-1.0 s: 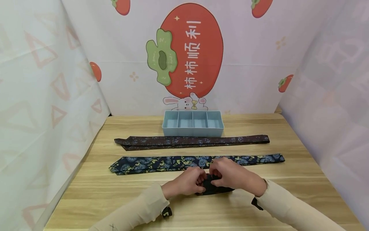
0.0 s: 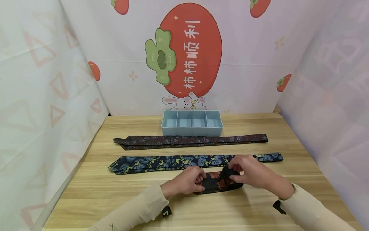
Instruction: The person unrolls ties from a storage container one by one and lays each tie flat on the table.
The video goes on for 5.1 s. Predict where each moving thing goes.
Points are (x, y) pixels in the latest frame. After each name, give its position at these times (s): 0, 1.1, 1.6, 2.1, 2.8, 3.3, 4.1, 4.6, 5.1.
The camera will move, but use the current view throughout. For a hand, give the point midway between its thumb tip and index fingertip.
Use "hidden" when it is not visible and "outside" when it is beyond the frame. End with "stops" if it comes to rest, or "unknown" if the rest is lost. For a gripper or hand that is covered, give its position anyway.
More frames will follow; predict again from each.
black tie with orange flowers: (217, 182) (215, 182) (207, 183) (207, 183) (204, 184) (204, 184) (209, 183) (206, 183) (201, 183)
left hand: (206, 185) (202, 186) (191, 188) (188, 188) (186, 188) (183, 188) (181, 188) (179, 188) (175, 189)
right hand: (230, 176) (233, 175) (223, 179) (230, 179) (216, 181) (222, 179) (243, 180) (236, 179) (226, 182)

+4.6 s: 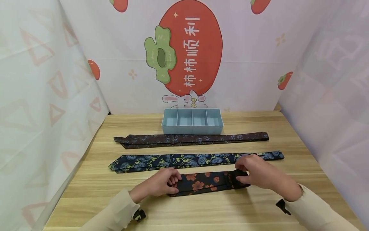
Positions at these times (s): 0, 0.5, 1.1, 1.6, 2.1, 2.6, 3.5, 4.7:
left hand: (180, 187) (176, 187) (176, 187) (175, 187) (173, 187) (168, 188) (167, 188) unknown
right hand: (236, 178) (226, 180) (238, 178) (245, 176) (236, 177) (234, 177) (252, 176) (251, 176)

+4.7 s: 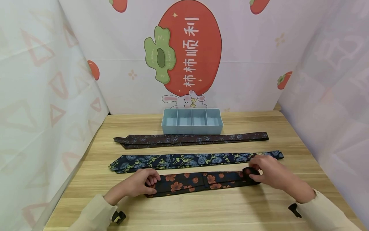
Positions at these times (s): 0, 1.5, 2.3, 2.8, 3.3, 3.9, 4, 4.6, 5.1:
right hand: (251, 176) (249, 176) (253, 177) (243, 177) (255, 175) (269, 176) (269, 175) (258, 177) (266, 174)

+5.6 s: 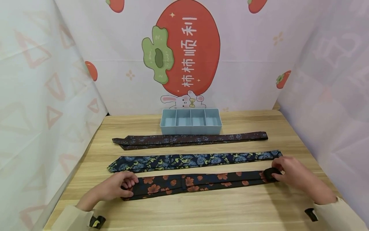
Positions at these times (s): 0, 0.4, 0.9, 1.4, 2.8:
left hand: (135, 190) (134, 190) (133, 191) (132, 191) (120, 191)
right hand: (274, 175) (266, 174) (268, 176) (281, 173) (291, 170)

